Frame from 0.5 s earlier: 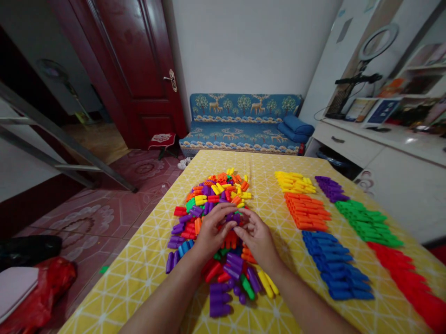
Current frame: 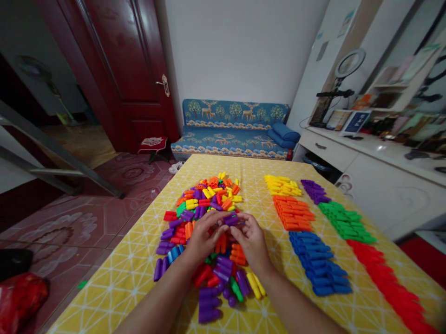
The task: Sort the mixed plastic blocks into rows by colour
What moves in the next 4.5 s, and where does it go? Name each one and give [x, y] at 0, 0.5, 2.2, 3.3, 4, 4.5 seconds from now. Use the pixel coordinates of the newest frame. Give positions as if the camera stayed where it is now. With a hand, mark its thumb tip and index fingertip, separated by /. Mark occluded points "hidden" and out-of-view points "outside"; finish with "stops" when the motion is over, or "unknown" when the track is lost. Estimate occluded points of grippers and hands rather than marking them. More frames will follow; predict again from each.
purple plastic block: [232, 220] [231, 228] [325, 185] hidden hidden hidden
pile of mixed plastic blocks: [208, 230] [208, 230] [208, 230] [200, 231] [206, 232] [210, 217]
left hand: [228, 225]/[232, 215] [228, 227]/[231, 220] [222, 218]/[228, 221] [214, 206]/[245, 208] [167, 317]/[166, 254] [222, 239]/[224, 222]
right hand: [232, 226]/[235, 216] [233, 235]/[227, 217] [330, 188]/[326, 180] [235, 242]/[189, 250] [222, 310]/[217, 261] [235, 239]/[233, 232]

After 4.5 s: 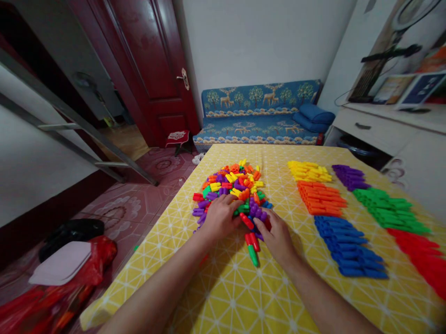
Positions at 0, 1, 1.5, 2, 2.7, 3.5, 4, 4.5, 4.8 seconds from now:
purple plastic block: [259, 214] [254, 221] [253, 217] [388, 169] [365, 174] hidden hidden hidden hidden
purple plastic block: hidden hidden hidden [262, 208] [262, 208] [262, 208] [259, 211] [254, 216] [293, 198]
left hand: [244, 217]/[246, 203] [251, 212]/[254, 201] [246, 208]/[252, 204] [246, 209]/[254, 207] [245, 209]/[254, 208] [249, 213]/[254, 214] [251, 217]/[258, 206] [247, 212]/[254, 208] [248, 211]/[253, 209]
right hand: [256, 217]/[254, 212] [253, 224]/[249, 209] [256, 225]/[256, 207] [378, 171]/[396, 164] [365, 178]/[362, 169] [272, 220]/[266, 214] [260, 215]/[257, 208] [254, 223]/[254, 211] [293, 202]/[295, 191]

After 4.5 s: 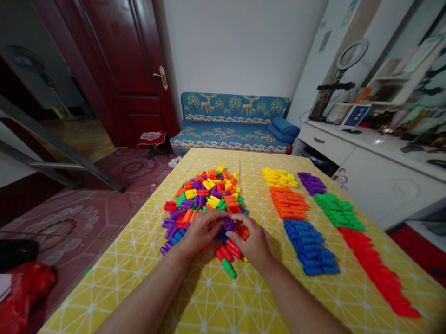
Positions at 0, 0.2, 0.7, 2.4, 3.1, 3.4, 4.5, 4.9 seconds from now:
purple plastic block: [230, 225] [266, 204] [333, 185] [328, 187] hidden hidden hidden hidden
left hand: [223, 221]/[230, 216] [224, 220]/[229, 217] [223, 220]/[229, 218] [224, 221]/[231, 220] [221, 217]/[227, 217] [217, 216]/[223, 201] [204, 203]/[206, 189] [220, 215]/[226, 208]
right hand: [230, 231]/[230, 219] [266, 209]/[268, 198] [330, 190]/[327, 183] [328, 187]/[325, 183] [247, 224]/[245, 209] [231, 219]/[236, 196] [229, 229]/[214, 218] [229, 217]/[230, 206]

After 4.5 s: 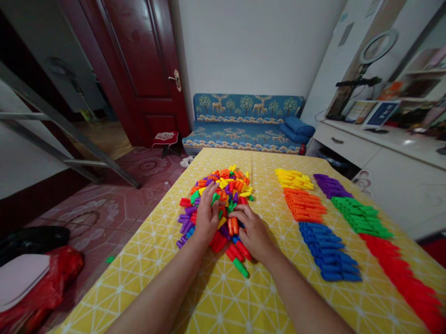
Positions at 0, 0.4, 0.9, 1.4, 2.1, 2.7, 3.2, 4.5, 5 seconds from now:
green plastic block: hidden [247, 213] [246, 212] [239, 210] [273, 200] [345, 185] hidden hidden hidden
green plastic block: hidden hidden hidden hidden hidden hidden hidden [230, 209] [241, 222]
left hand: [219, 201]/[221, 187] [234, 213]/[241, 207] [238, 218]/[242, 216] [239, 222]/[242, 222] [237, 220]/[243, 219] [235, 218]/[242, 219] [234, 218]/[242, 218] [234, 215]/[232, 193] [242, 225]/[240, 220]
right hand: [242, 227]/[228, 216] [243, 215]/[244, 205] [245, 213]/[246, 200] [241, 216]/[243, 213] [271, 207]/[274, 197] [340, 185]/[341, 190] unknown

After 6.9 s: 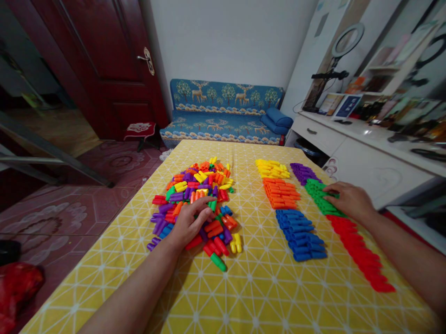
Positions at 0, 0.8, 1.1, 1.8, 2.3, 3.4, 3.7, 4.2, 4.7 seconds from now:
green plastic block: [328, 193] [322, 189] [322, 190] [313, 185] [313, 185] hidden hidden hidden hidden
left hand: [211, 209]/[216, 200] [210, 209]/[216, 201] [210, 209]/[216, 201] [210, 208]/[216, 200] [210, 209]/[217, 202] [199, 161]/[207, 164] [242, 178]/[243, 167] [234, 196]/[237, 187] [215, 223]/[227, 205]
right hand: [327, 195]/[325, 192] [326, 195]/[322, 194] [324, 195]/[322, 194] [308, 188]/[319, 181] [309, 187]/[318, 182] [244, 201]/[241, 197] [252, 199]/[245, 195] [256, 197]/[251, 193] [247, 198]/[241, 195]

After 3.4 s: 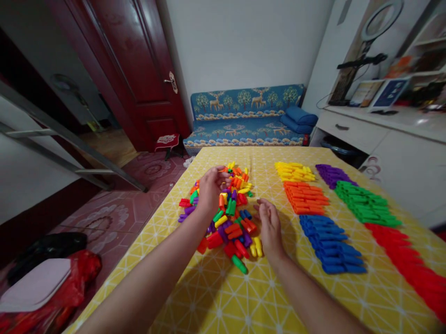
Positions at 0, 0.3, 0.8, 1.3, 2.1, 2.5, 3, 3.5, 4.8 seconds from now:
blue plastic block: hidden hidden hidden hidden hidden hidden [255, 202] [243, 213] [248, 225]
orange plastic block: hidden hidden hidden hidden hidden hidden [243, 201] [245, 204] [314, 181]
pile of mixed plastic blocks: [220, 211] [222, 210] [220, 213] [220, 208] [214, 202] stops
left hand: [217, 167]/[224, 170] [260, 182]/[260, 170] [252, 200]/[255, 191] [234, 226]/[245, 209] [238, 193]/[236, 183] [245, 194]/[253, 185] [252, 208]/[250, 194] [236, 186]/[232, 205] [249, 202]/[247, 210]
right hand: [262, 205]/[259, 200] [270, 203]/[263, 199] [274, 201]/[270, 197] [265, 201]/[259, 199] [264, 201]/[259, 200] [265, 201]/[260, 198] [255, 204]/[258, 197] [247, 212]/[249, 205] [308, 185]/[312, 177]

